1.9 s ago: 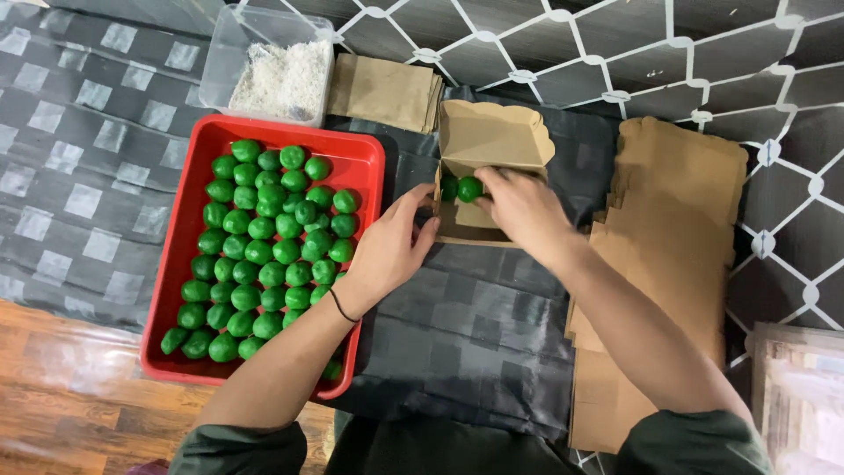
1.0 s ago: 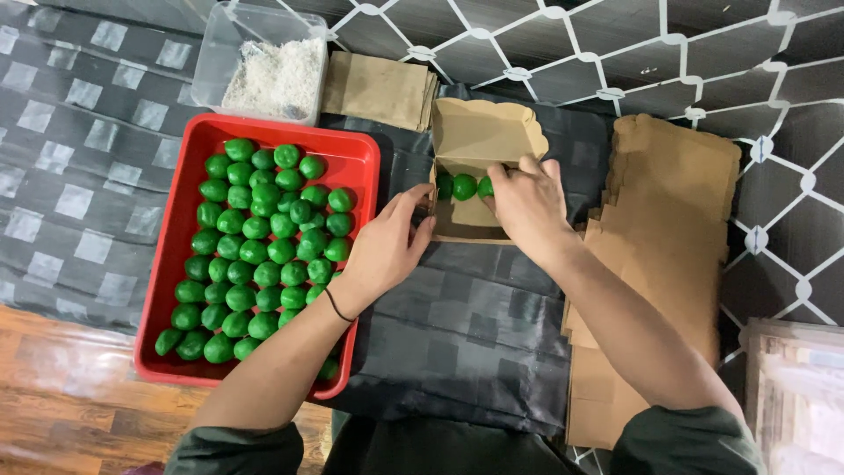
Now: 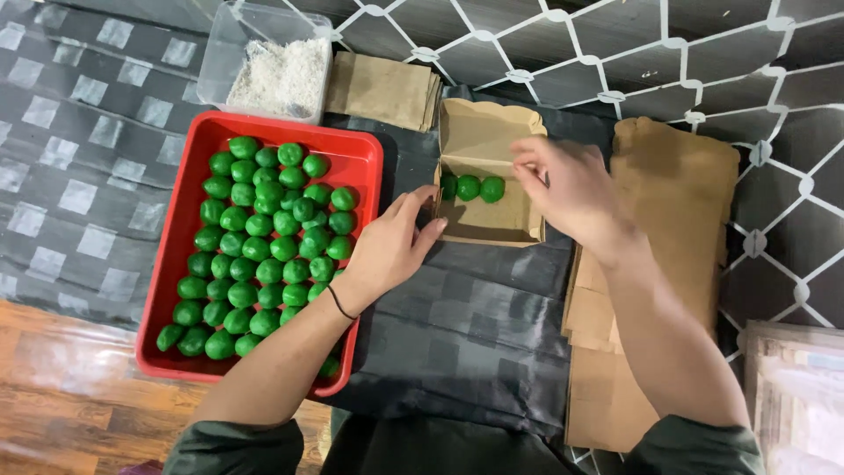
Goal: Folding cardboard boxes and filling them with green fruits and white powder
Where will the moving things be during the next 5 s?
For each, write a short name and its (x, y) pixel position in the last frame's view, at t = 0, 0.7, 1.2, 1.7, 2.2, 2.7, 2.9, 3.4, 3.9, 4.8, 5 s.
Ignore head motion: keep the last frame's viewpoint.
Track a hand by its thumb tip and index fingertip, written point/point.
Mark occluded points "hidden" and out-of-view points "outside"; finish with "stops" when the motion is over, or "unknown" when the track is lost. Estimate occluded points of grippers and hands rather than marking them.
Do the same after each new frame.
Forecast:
round green fruit: (343, 198) (343, 198) (343, 198) (341, 195) (482, 142) hidden hidden hidden hidden (515, 189) (515, 189)
left hand: (440, 223)/(434, 190) (435, 228)/(409, 247) (442, 239)/(423, 241) (440, 233)/(416, 246) (443, 234)/(428, 211) (442, 231)/(437, 203) (443, 232)/(437, 204) (442, 230)/(440, 204) (442, 232)/(434, 201) (439, 233)/(428, 212) (464, 228)/(451, 201)
right hand: (517, 169)/(514, 152) (356, 211)/(344, 191) (355, 190)/(343, 162) (347, 212)/(335, 182) (478, 175)/(485, 132) (520, 200)/(515, 180) (513, 196)/(510, 186) (518, 194)/(509, 187) (450, 175)/(445, 154) (324, 245)/(307, 224) (322, 245)/(302, 230)

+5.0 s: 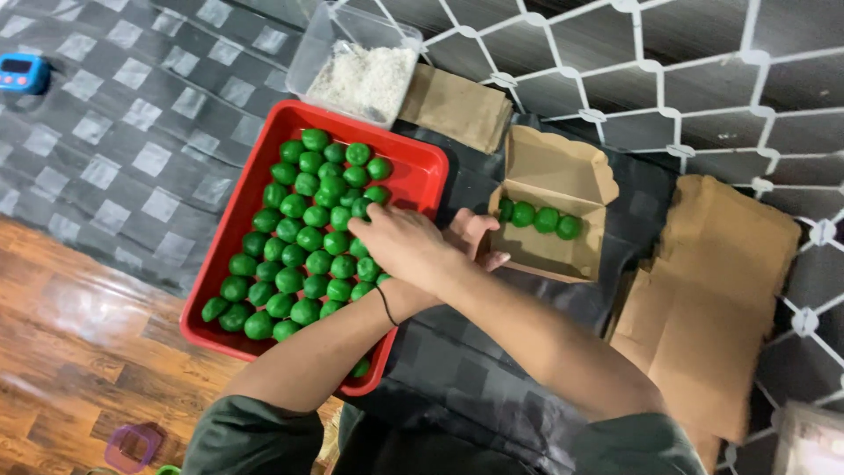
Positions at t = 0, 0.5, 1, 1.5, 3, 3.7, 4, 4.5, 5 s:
round green fruit: hidden (400, 218) (536, 233) (520, 239) (520, 232) (522, 238) stops
round green fruit: (393, 227) (393, 227) (393, 227) (393, 227) (393, 227) (463, 226) (496, 225) (556, 224) (543, 241)
left hand: (507, 255)/(499, 225) (506, 260)/(500, 243) (502, 249)/(510, 223) (504, 250)/(510, 224) (504, 248)/(507, 222) (466, 273)/(468, 241) (497, 255)/(503, 222) (506, 255)/(508, 231) (506, 255)/(509, 231)
right hand: (375, 247)/(358, 229) (402, 238)/(392, 197) (533, 248)/(538, 224) (516, 250)/(521, 219) (530, 245)/(529, 219) (383, 223)/(385, 207) (382, 214)/(386, 211) (551, 245)/(552, 219) (537, 252)/(541, 226)

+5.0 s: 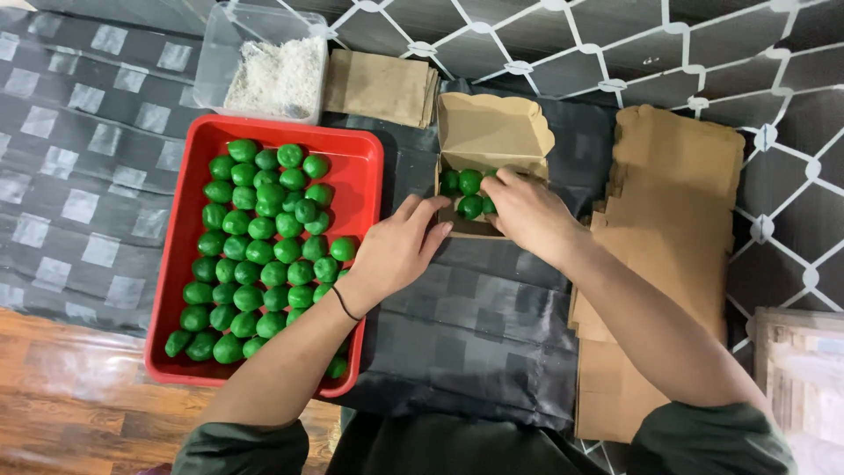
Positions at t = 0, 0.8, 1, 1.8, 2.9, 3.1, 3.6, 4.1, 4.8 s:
round green fruit: (315, 165) (315, 165) (315, 165) (315, 165) (315, 165) (314, 167) (309, 172) (393, 187) (510, 207)
left hand: (448, 227)/(448, 203) (446, 226)/(446, 204) (446, 228)/(447, 203) (445, 224)/(447, 201) (444, 227)/(443, 199) (444, 227)/(443, 205) (436, 234)/(425, 229) (438, 233)/(429, 227) (452, 233)/(444, 183)
right hand: (488, 216)/(488, 190) (525, 186)/(521, 171) (503, 202)/(499, 186) (492, 207)/(486, 187) (525, 157)/(527, 139) (451, 196)/(435, 176) (330, 183)/(308, 169) (337, 181)/(327, 170) (512, 221)/(505, 199)

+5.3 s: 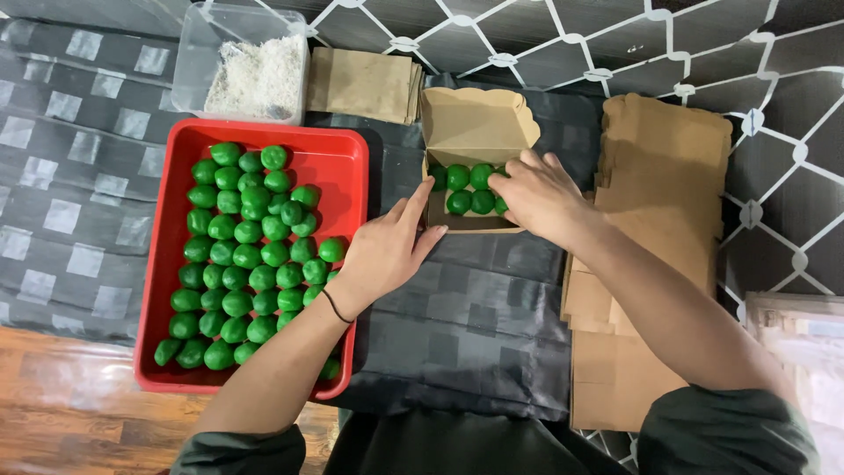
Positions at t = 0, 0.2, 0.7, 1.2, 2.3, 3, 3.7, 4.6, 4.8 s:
dark green round fruit: (291, 212) (291, 212) (291, 212) (291, 212) hidden (297, 201) (441, 199) stops
left hand: (442, 229)/(432, 177) (442, 230)/(432, 177) (443, 230)/(433, 178) (441, 230)/(432, 180) (437, 219)/(416, 215) (442, 232)/(420, 218) (441, 229)/(424, 177) (433, 220)/(422, 181) (422, 208)/(414, 209)
right hand: (509, 214)/(499, 188) (508, 210)/(497, 185) (510, 205)/(500, 186) (487, 179)/(491, 169) (301, 227)/(278, 209) (302, 217)/(287, 194) (435, 215)/(439, 192) (477, 169)/(463, 143) (530, 157)/(544, 149)

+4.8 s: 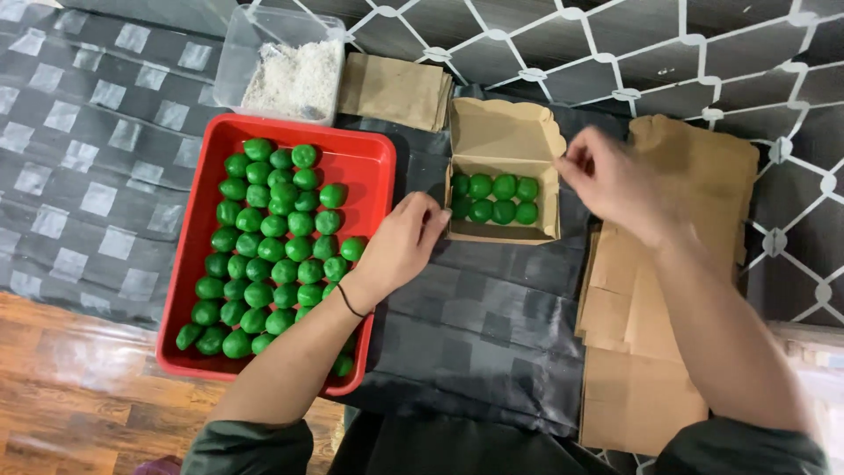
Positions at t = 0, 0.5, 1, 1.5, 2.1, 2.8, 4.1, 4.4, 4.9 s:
open brown cardboard box: (504, 183) (507, 185) (507, 188) (523, 191) stops
left hand: (446, 215)/(437, 215) (455, 216)/(440, 211) (454, 182)/(440, 178) (504, 130)/(498, 128) (493, 106)/(484, 108) (509, 117)/(556, 91) (459, 225)/(460, 219) (464, 229)/(470, 219) (279, 133)/(270, 109)
right hand: (555, 171)/(569, 165) (570, 212)/(549, 198) (563, 220)/(554, 221) (536, 254)/(529, 256) (532, 251)/(513, 216) (536, 244)/(532, 175) (531, 230)/(524, 183) (464, 184)/(455, 152) (323, 117)/(290, 97)

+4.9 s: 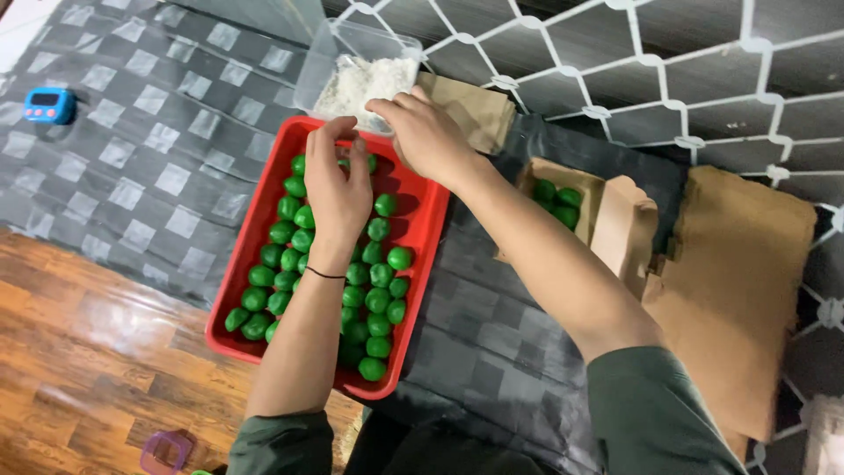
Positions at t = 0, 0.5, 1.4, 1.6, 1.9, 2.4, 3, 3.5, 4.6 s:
clear tub of white powder: (359, 77) (359, 77) (359, 77) (359, 77) (359, 77) (355, 43) (810, 159) (788, 220) (814, 225)
metal spoon: hidden hidden (387, 87) (387, 89) (387, 89) (393, 64) outside (805, 234) outside
left hand: (357, 141)/(354, 119) (377, 163)/(357, 122) (364, 145)/(352, 115) (338, 137)/(320, 107) (312, 85)/(296, 82) (292, 61)/(303, 66) (748, 192)/(706, 182) (742, 239)/(716, 222) (697, 303)/(749, 256)
right hand: (396, 131)/(369, 109) (389, 101)/(373, 102) (401, 120)/(406, 75) (444, 112)/(431, 83) (425, 127)/(428, 121) (408, 94)/(419, 82) outside outside outside

